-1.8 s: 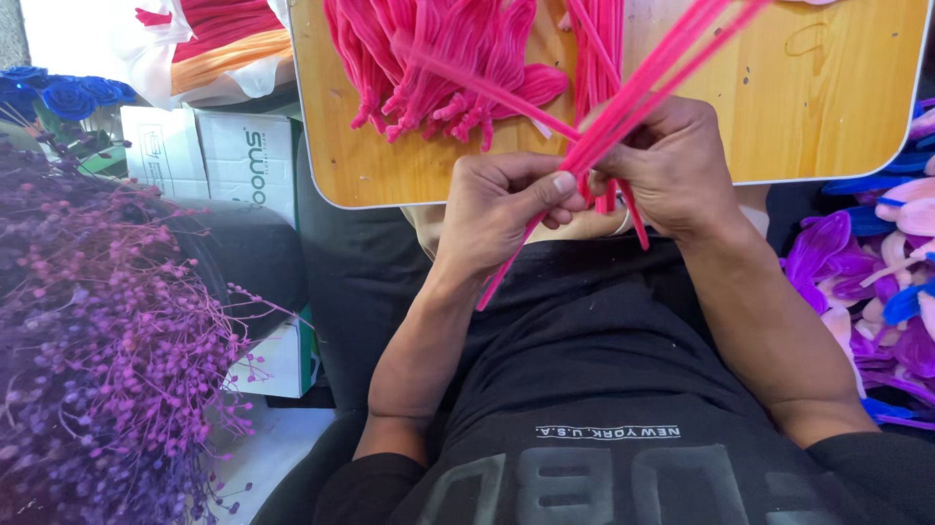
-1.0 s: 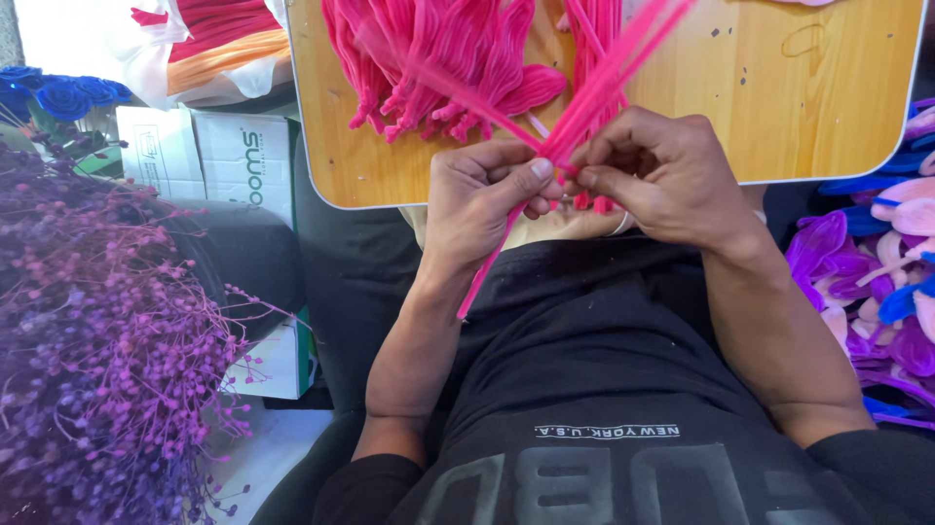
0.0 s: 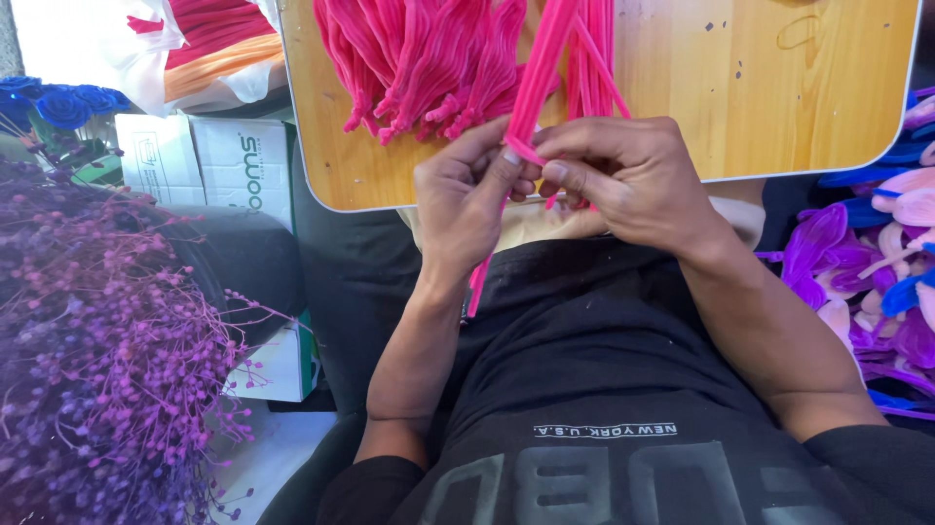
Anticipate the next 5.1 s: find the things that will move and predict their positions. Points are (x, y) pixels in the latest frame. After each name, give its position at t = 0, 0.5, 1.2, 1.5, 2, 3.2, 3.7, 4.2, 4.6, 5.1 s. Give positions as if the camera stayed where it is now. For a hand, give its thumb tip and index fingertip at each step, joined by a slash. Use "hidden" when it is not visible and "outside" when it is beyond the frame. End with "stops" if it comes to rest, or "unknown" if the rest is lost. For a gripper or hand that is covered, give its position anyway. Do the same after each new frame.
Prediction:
bunch of pink pipe cleaners: (520, 149) (528, 155) (529, 158) (535, 164) (523, 165) (542, 195) (552, 188) (547, 188) (538, 182) (542, 170)
left hand: (522, 148)/(520, 117) (528, 159)/(534, 144) (538, 164)/(537, 147) (541, 170)/(553, 137) (530, 165)/(537, 147) (551, 192)/(544, 177) (547, 195)/(540, 192) (544, 194)/(538, 178) (542, 183)/(534, 177) (528, 148)/(533, 147)
right hand: (538, 170)/(533, 154) (557, 164)/(557, 161) (562, 160)/(559, 162) (565, 178)/(562, 171) (573, 176)/(569, 176) (547, 195)/(549, 198) (560, 178)/(572, 215) (551, 195)/(559, 186) (546, 179)/(550, 197) (542, 176)/(547, 215)

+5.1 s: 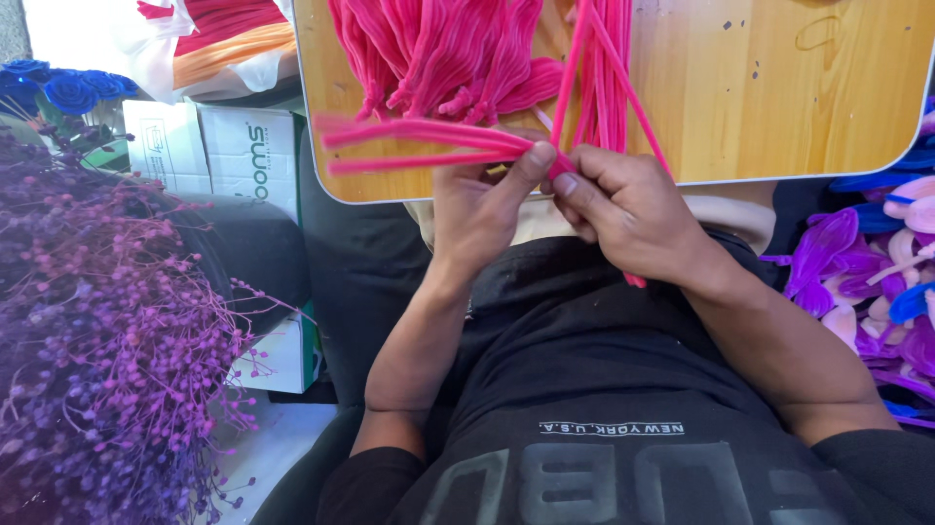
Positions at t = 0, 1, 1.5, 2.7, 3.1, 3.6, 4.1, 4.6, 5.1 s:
bunch of pink pipe cleaners: (557, 165) (535, 205) (549, 176) (559, 160) (567, 169) (566, 167) (564, 167) (543, 161) (518, 142)
left hand: (545, 142)/(549, 141) (542, 198)/(542, 180) (536, 169)/(534, 182) (547, 123)/(551, 111) (553, 138)/(548, 133) (555, 137)/(547, 139) (552, 136)/(542, 125) (520, 113)/(529, 112) (459, 93)/(474, 101)
right hand: (556, 172)/(559, 211) (560, 218)/(600, 220) (561, 193)/(562, 211) (531, 170)/(535, 187) (529, 195)/(522, 197) (523, 202)/(533, 204) (525, 201)/(554, 210) (534, 192)/(519, 187) (562, 177)/(541, 192)

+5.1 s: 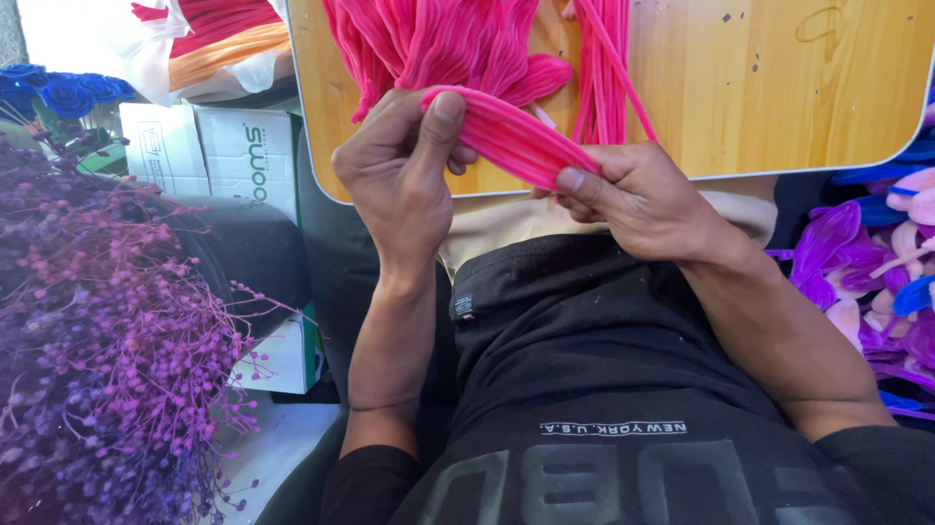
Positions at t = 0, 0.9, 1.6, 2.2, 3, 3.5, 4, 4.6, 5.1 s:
bunch of pink pipe cleaners: (514, 143) (516, 138) (531, 179) (568, 197) (567, 203) (559, 187) (559, 173) (597, 235) (568, 155)
left hand: (453, 95)/(469, 103) (419, 102)/(448, 108) (469, 104)/(474, 132) (574, 210)/(581, 173) (562, 194)/(560, 194) (547, 190)/(545, 190) (545, 168)/(537, 190) (604, 236)/(616, 242) (563, 151)/(569, 147)
right hand: (560, 177)/(539, 192) (583, 161)/(599, 204) (566, 230)/(570, 257) (578, 202)/(594, 239) (580, 195)/(597, 237) (613, 171)/(613, 168) (597, 150)/(600, 157) (586, 203)/(588, 208) (588, 163)/(591, 161)

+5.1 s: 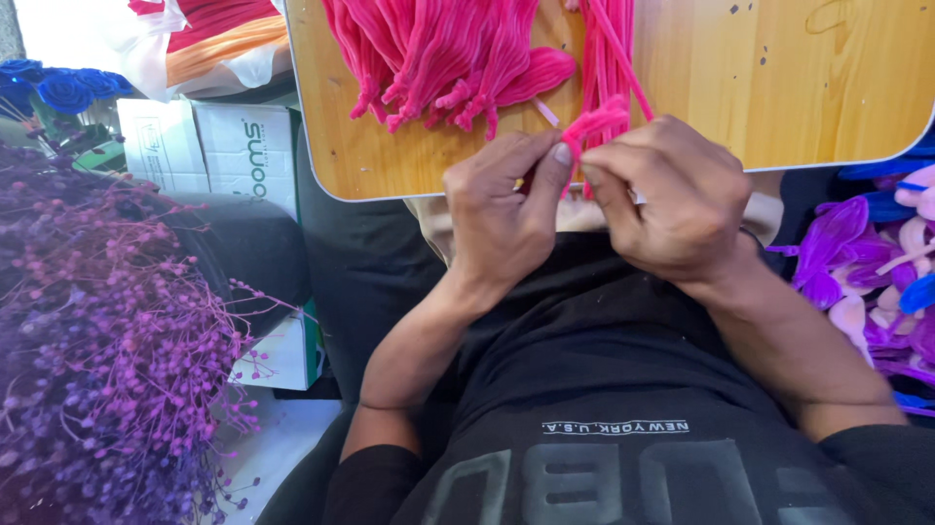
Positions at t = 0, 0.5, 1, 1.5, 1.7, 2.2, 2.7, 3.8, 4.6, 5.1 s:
bunch of pink pipe cleaners: (570, 150) (567, 286) (534, 236) (554, 212) (556, 211) (565, 206) (568, 210) (565, 240) (605, 278) (551, 221)
left hand: (564, 147)/(570, 142) (588, 277)/(586, 292) (573, 203)/(580, 196) (571, 199)/(573, 185) (575, 195)/(574, 179) (577, 190)/(577, 174) (574, 192)/(575, 169) (570, 194)/(593, 183) (609, 284)/(616, 310) (571, 208)/(571, 209)
right hand: (590, 159)/(593, 156) (618, 254)/(587, 244) (607, 221)/(580, 195) (626, 200)/(610, 173) (613, 191)/(599, 168) (613, 195)/(603, 170) (603, 189)/(577, 190) (600, 180)/(614, 154) (615, 225)/(604, 221) (588, 197)/(603, 205)

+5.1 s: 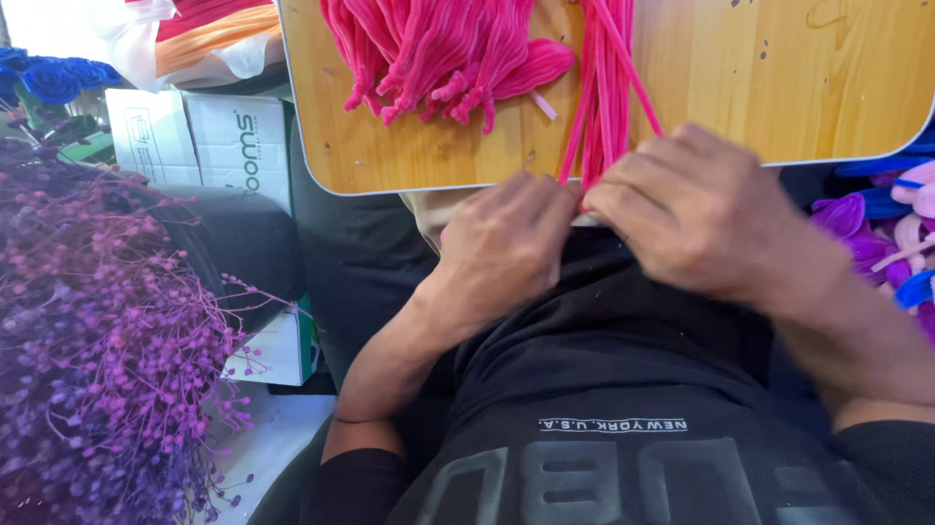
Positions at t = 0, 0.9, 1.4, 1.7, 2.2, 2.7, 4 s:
bunch of pink pipe cleaners: (548, 219) (558, 194) (557, 224) (565, 240) (546, 103) (560, 107) (616, 152)
left hand: (568, 206)/(568, 207) (559, 196)/(555, 230) (565, 222)/(568, 247) (569, 246)/(569, 267) (557, 200)/(530, 144) (572, 186)/(591, 193) (581, 222)/(575, 265)
right hand: (586, 195)/(601, 203) (584, 184)/(580, 159) (590, 224)/(575, 207) (579, 238)/(586, 233) (637, 161)/(618, 181) (599, 181)/(600, 197) (628, 86)/(576, 109)

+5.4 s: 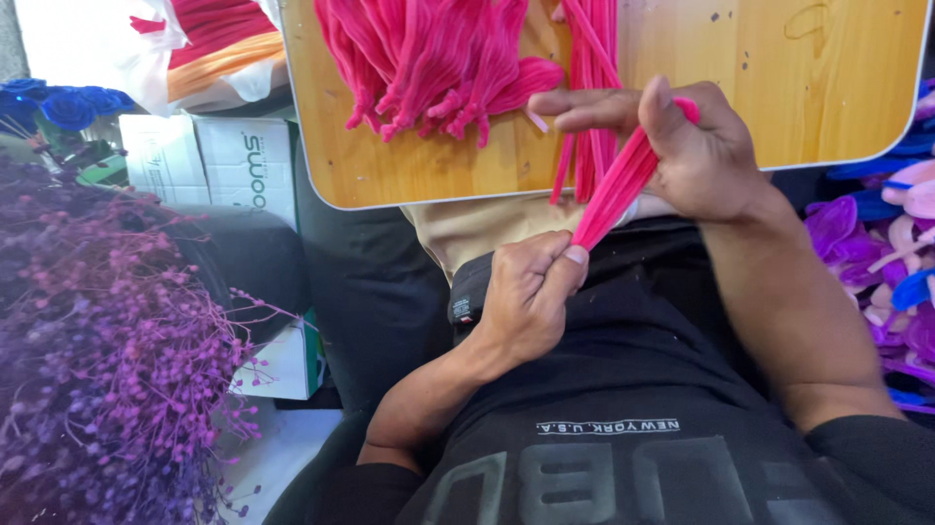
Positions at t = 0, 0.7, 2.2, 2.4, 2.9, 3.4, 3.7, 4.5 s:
bunch of pink pipe cleaners: (622, 178) (605, 165) (601, 199) (602, 176) (587, 190) (557, 265) (564, 271) (563, 236)
left hand: (575, 248)/(564, 291) (565, 235)/(554, 280) (566, 239)/(564, 275) (564, 242)/(550, 282) (567, 243)/(565, 246) (584, 212)/(596, 224) (591, 213)/(600, 246) (576, 198)/(589, 199)
right hand: (654, 79)/(560, 133) (614, 86)/(569, 102) (560, 209)/(499, 228) (616, 103)/(546, 138) (601, 142)/(601, 127) (591, 210)/(562, 191) (593, 210)/(570, 202) (560, 135)/(573, 162)

